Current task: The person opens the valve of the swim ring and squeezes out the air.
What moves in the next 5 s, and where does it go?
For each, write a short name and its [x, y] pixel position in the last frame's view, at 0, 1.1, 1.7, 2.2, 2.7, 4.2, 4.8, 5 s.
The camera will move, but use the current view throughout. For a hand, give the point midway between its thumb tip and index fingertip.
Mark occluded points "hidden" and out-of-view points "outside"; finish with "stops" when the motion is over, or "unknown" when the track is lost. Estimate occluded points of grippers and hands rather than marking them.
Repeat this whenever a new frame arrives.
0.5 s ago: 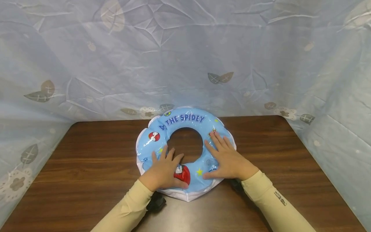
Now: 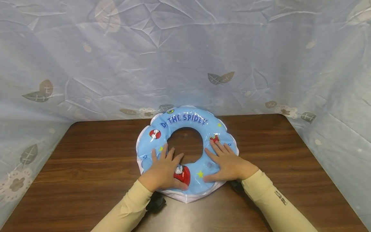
left hand: [185, 170] [185, 171] [184, 170] [184, 162] [185, 165] [183, 158] [175, 164] [176, 164]

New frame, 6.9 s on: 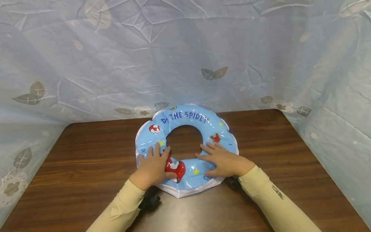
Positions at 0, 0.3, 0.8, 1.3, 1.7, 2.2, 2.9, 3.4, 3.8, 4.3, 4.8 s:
left hand: [171, 161] [171, 162] [183, 169] [184, 172] [184, 170] [177, 157] [178, 162] [177, 162] [175, 156] [177, 163] [178, 164]
right hand: [200, 165] [200, 165] [207, 157] [206, 159] unknown

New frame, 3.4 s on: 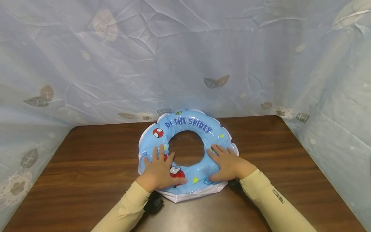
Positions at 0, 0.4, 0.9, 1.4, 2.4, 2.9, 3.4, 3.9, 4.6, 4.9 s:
left hand: [179, 165] [176, 160] [179, 167] [180, 168] [174, 159] [178, 162] [178, 164] [179, 165] [180, 172] [181, 173]
right hand: [207, 163] [213, 158] [214, 155] [212, 158] [211, 152] [209, 153] [208, 157] [209, 157] [210, 161] unknown

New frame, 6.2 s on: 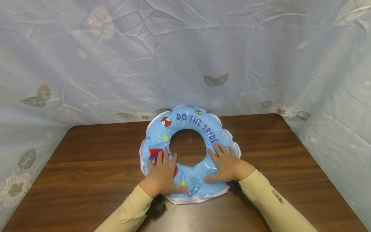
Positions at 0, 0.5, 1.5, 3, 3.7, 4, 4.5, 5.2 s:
left hand: [181, 171] [179, 168] [175, 167] [175, 169] [175, 166] stops

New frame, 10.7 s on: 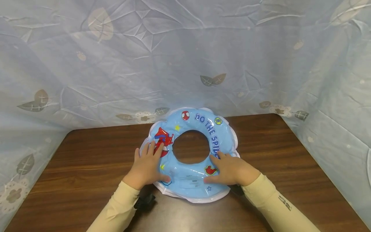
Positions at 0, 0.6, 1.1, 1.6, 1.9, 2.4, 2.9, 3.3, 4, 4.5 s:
right hand: [206, 167] [204, 169] [209, 155] [210, 159] unknown

